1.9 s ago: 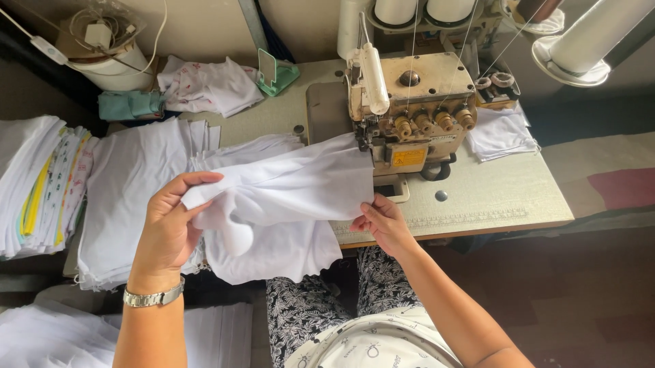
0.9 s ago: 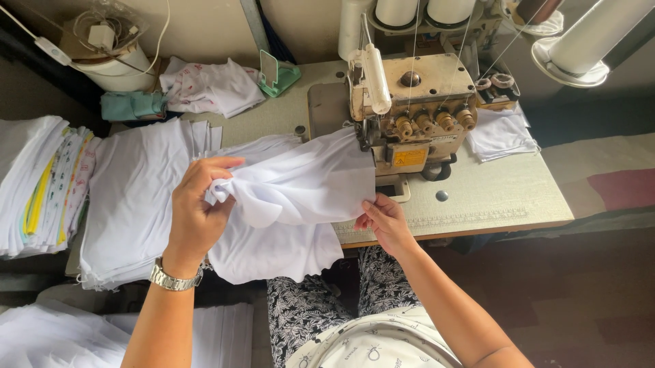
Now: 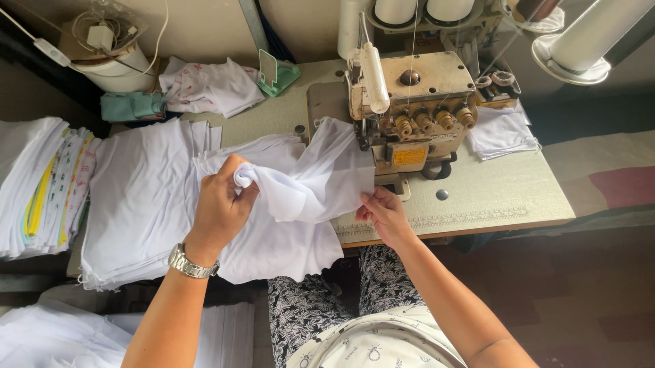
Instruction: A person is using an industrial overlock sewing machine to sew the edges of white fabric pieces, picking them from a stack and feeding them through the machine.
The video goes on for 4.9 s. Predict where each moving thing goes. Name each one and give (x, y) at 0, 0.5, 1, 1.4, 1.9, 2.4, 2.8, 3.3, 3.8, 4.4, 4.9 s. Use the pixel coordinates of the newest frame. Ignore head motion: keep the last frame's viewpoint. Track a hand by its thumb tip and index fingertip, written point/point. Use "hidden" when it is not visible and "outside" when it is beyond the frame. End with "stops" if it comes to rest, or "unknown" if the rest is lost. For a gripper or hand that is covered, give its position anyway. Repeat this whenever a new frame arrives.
left hand: (259, 172)/(249, 187) (265, 168)/(260, 189) (266, 172)/(274, 181) (262, 172)/(273, 176) (260, 184)/(256, 169) (262, 206)/(263, 176) (270, 204)/(255, 176) (272, 202)/(257, 181) (254, 195)/(242, 189) (238, 184)/(231, 178) (246, 178)/(240, 170)
right hand: (363, 196)/(361, 198) (362, 193)/(362, 194) (361, 194)/(363, 195) (361, 195)/(364, 197) (365, 190)/(366, 194) (367, 187)/(369, 194) (363, 191)/(372, 186) (364, 170)/(363, 156) (396, 168)/(392, 167) (364, 193)/(372, 195) (365, 201)/(364, 203)

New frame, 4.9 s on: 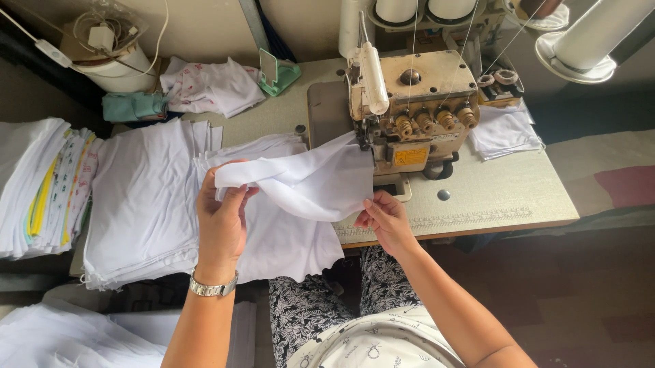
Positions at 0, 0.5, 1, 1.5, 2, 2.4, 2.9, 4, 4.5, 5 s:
white fabric piece: (304, 180) (310, 181) (312, 182) (315, 179) (317, 174) (317, 170) (317, 168) (313, 172) (314, 174) (314, 184)
left hand: (245, 180)/(239, 172) (248, 173)/(243, 175) (250, 171)/(245, 172) (254, 169)/(249, 170) (256, 166)/(254, 169) (258, 166)/(256, 169) (262, 165)/(260, 171) (256, 165)/(252, 174) (257, 168)/(254, 177) (258, 179)/(254, 186)
right hand: (366, 202)/(364, 204) (365, 201)/(365, 201) (365, 200)/(365, 201) (363, 198)/(363, 199) (365, 196)/(365, 196) (365, 190)/(367, 191) (363, 185)/(365, 184) (360, 204)/(363, 201) (363, 201)/(364, 197) (366, 196)/(367, 189)

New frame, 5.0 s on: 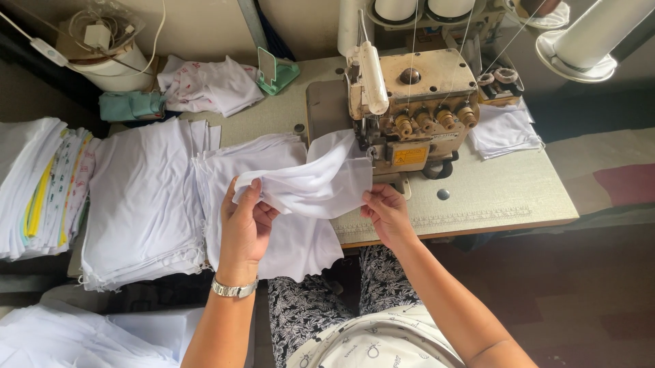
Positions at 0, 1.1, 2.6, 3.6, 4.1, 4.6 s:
white fabric piece: (312, 183) (309, 185) (301, 170) (295, 178) (315, 219) (379, 218)
left hand: (256, 179)/(252, 185) (251, 183)/(247, 190) (254, 205)/(246, 207) (264, 231)/(254, 232) (304, 289)/(297, 277) (384, 283)/(381, 273)
right hand: (365, 195)/(366, 188) (363, 201)/(361, 197) (332, 193)/(338, 169) (326, 195)/(319, 168) (342, 192)/(339, 168) (386, 155)/(383, 149)

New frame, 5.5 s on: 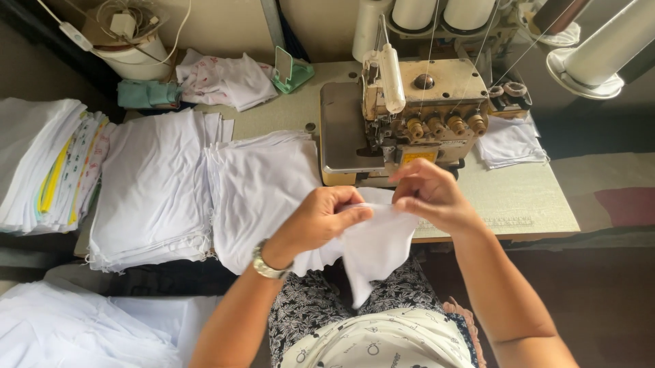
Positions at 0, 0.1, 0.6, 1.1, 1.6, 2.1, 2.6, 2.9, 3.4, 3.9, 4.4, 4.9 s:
white fabric piece: (374, 240) (353, 249) (302, 236) (305, 242) (283, 302) (258, 206) (265, 190) stops
white fabric piece: (154, 185) (154, 185) (154, 185) (154, 185) (154, 185) (154, 185) (154, 185) (154, 185) (145, 179) (195, 191) (245, 210) (297, 243)
left hand: (370, 216)/(365, 221) (354, 220)/(349, 223) (247, 224)/(219, 240) (201, 273)/(194, 277) outside (184, 164)/(160, 134) (250, 228)/(253, 219) (205, 251)/(207, 241) (164, 241)/(181, 228) (221, 213)/(221, 219) (315, 223)/(300, 231) (211, 206)/(238, 209)
right hand: (395, 203)/(391, 181) (382, 232)/(376, 215) (387, 223)/(389, 215) (423, 202)/(417, 196) (415, 243)/(408, 241) (293, 141)/(276, 120) (201, 196)/(200, 197) (198, 208)/(191, 211) (178, 199)/(177, 201) (254, 224)/(252, 226) (302, 211)/(296, 203) (359, 208)/(361, 215)

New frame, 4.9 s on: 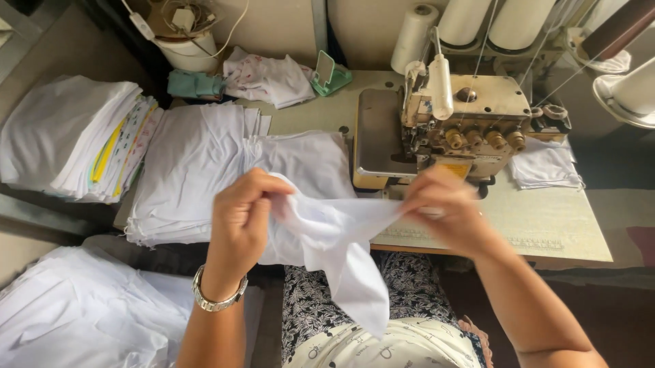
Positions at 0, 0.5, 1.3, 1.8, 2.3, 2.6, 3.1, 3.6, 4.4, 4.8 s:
white fabric piece: (336, 237) (411, 187) (355, 195) (372, 191) (375, 177) (379, 175) (379, 174) (367, 171) (320, 161) (329, 170)
left hand: (268, 190)/(293, 196) (285, 143)/(293, 168) (373, 147)/(373, 144) (394, 183)/(399, 176) (416, 176)/(398, 141) (413, 169)/(401, 134) (402, 148)/(395, 135) (332, 191)/(332, 182) (251, 145)/(263, 143) (287, 130)/(278, 154)
right hand: (401, 209)/(403, 216) (553, 154)/(565, 142) (395, 195)/(402, 160) (414, 190)/(429, 159) (417, 178)/(437, 151) (413, 179)/(438, 152) (407, 187)/(430, 171) (405, 185)/(413, 185) (401, 190)/(406, 190) (406, 190)/(421, 180)

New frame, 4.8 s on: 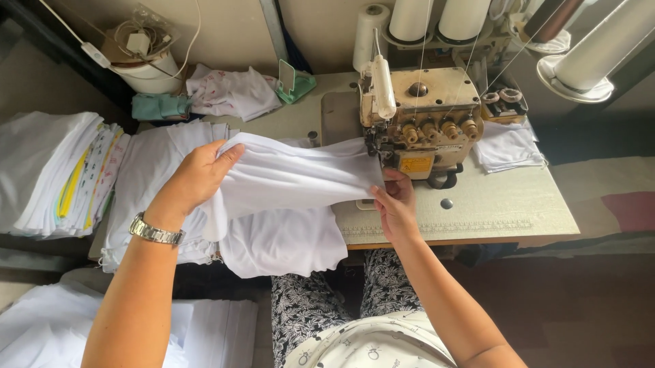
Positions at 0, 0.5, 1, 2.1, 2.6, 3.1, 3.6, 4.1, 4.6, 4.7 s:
white fabric piece: (292, 177) (296, 174) (299, 171) (297, 173) (298, 178) (308, 183) (312, 182) (319, 180) (322, 180) (325, 179)
left hand: (240, 143)/(235, 168) (259, 141)/(260, 157) (258, 140)/(262, 142) (242, 141)/(244, 145) (239, 154)/(235, 138) (255, 163)/(260, 149) (266, 177)/(265, 156) (270, 184)/(276, 167) (274, 167)/(275, 170) (275, 169)/(275, 168)
right hand: (373, 187)/(386, 176) (369, 181)/(368, 173) (377, 183)/(384, 167) (372, 190)/(374, 194) (371, 199)/(369, 201) stops

